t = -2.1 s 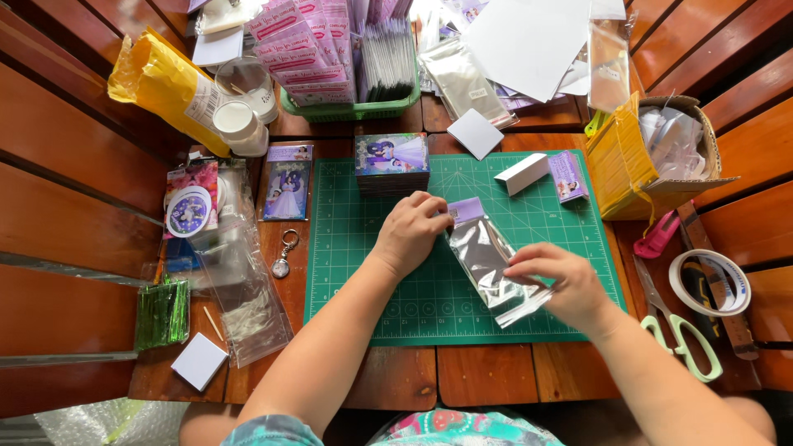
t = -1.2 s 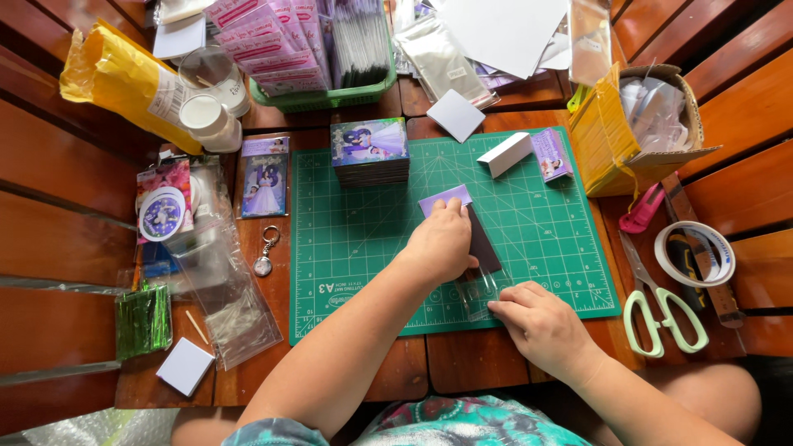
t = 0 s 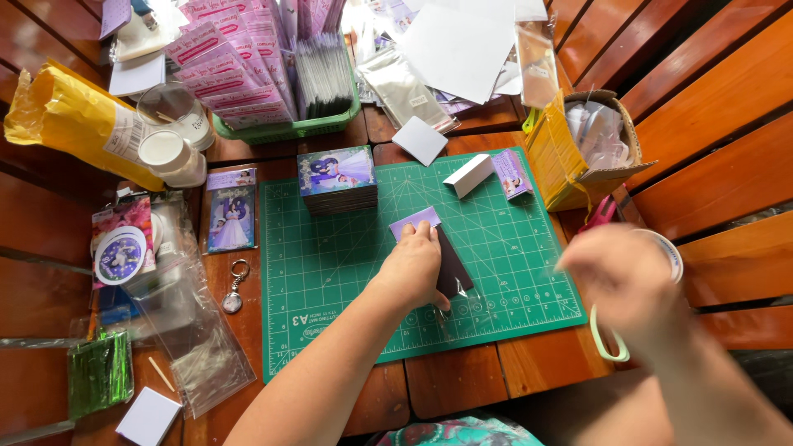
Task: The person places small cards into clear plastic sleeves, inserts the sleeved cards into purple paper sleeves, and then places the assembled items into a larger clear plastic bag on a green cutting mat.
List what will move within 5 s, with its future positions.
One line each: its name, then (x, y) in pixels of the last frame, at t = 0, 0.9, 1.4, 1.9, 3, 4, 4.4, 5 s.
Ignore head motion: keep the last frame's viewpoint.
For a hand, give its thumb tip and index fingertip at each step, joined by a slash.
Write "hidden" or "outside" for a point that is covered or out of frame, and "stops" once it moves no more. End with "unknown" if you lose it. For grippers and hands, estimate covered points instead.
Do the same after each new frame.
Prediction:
left hand: (449, 314)/(429, 236) (450, 314)/(428, 229) (446, 316)/(427, 235) (448, 312)/(428, 234) (452, 255)/(435, 264) (442, 278)/(430, 262) stops
right hand: (574, 262)/(562, 267) (654, 110)/(641, 100) (475, 304)/(476, 282) (484, 304)/(472, 298) (470, 280)/(470, 275) (476, 270)/(479, 261) (468, 277)/(474, 263) (455, 298)/(452, 288)

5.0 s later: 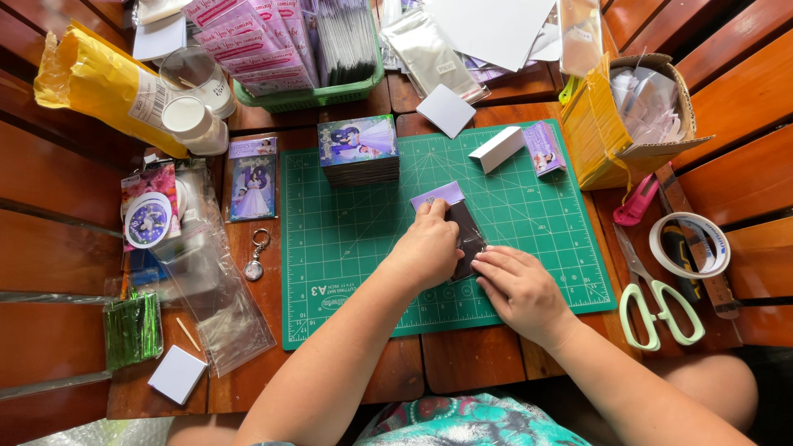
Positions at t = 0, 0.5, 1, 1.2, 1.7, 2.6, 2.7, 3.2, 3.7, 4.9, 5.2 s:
photo card in clear plastic sleeve with purple header: (458, 230) (457, 229) (456, 230) (455, 229) (455, 231) (451, 229) (451, 231) (453, 233) (466, 186) (372, 270) (402, 282)
left hand: (460, 253)/(451, 239) (458, 254)/(454, 251) (454, 285)/(444, 253) (451, 290)/(443, 254) (450, 289)/(439, 250) (479, 350)/(473, 268) (478, 350)/(475, 271) (476, 350)/(473, 273) (438, 289)/(434, 258) (365, 285)/(368, 266) (346, 256)/(381, 234)
right hand: (473, 276)/(472, 266) (472, 276)/(471, 263) (471, 266)/(471, 263) (467, 268)/(463, 256) (465, 298)/(471, 241) (477, 297)/(480, 241) (500, 261)/(485, 246) (433, 199)/(433, 184) (467, 186)/(469, 184) (466, 273)/(467, 219) (445, 286)/(444, 217)

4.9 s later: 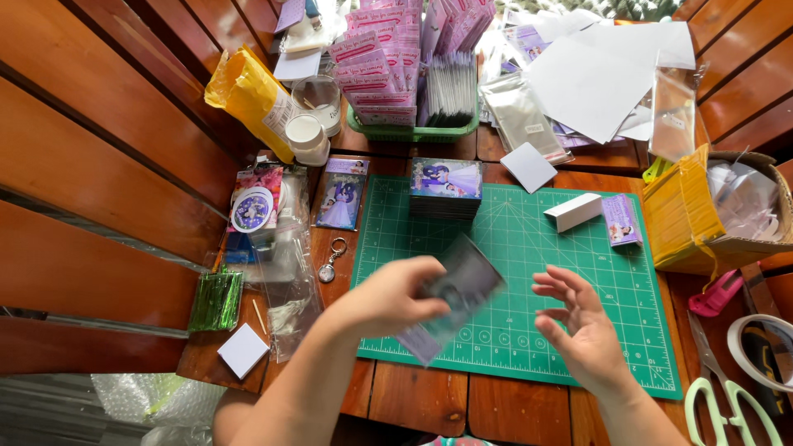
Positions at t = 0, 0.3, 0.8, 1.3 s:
photo card in clear plastic sleeve with purple header: (451, 299) (483, 316) (373, 199) (342, 188)
left hand: (443, 310)/(447, 294) (444, 279)/(471, 267) (350, 203)/(346, 182) (328, 186)/(324, 182)
right hand: (540, 323)/(546, 272) (521, 330)/(529, 265) (503, 317)/(505, 296) (504, 321)/(502, 311)

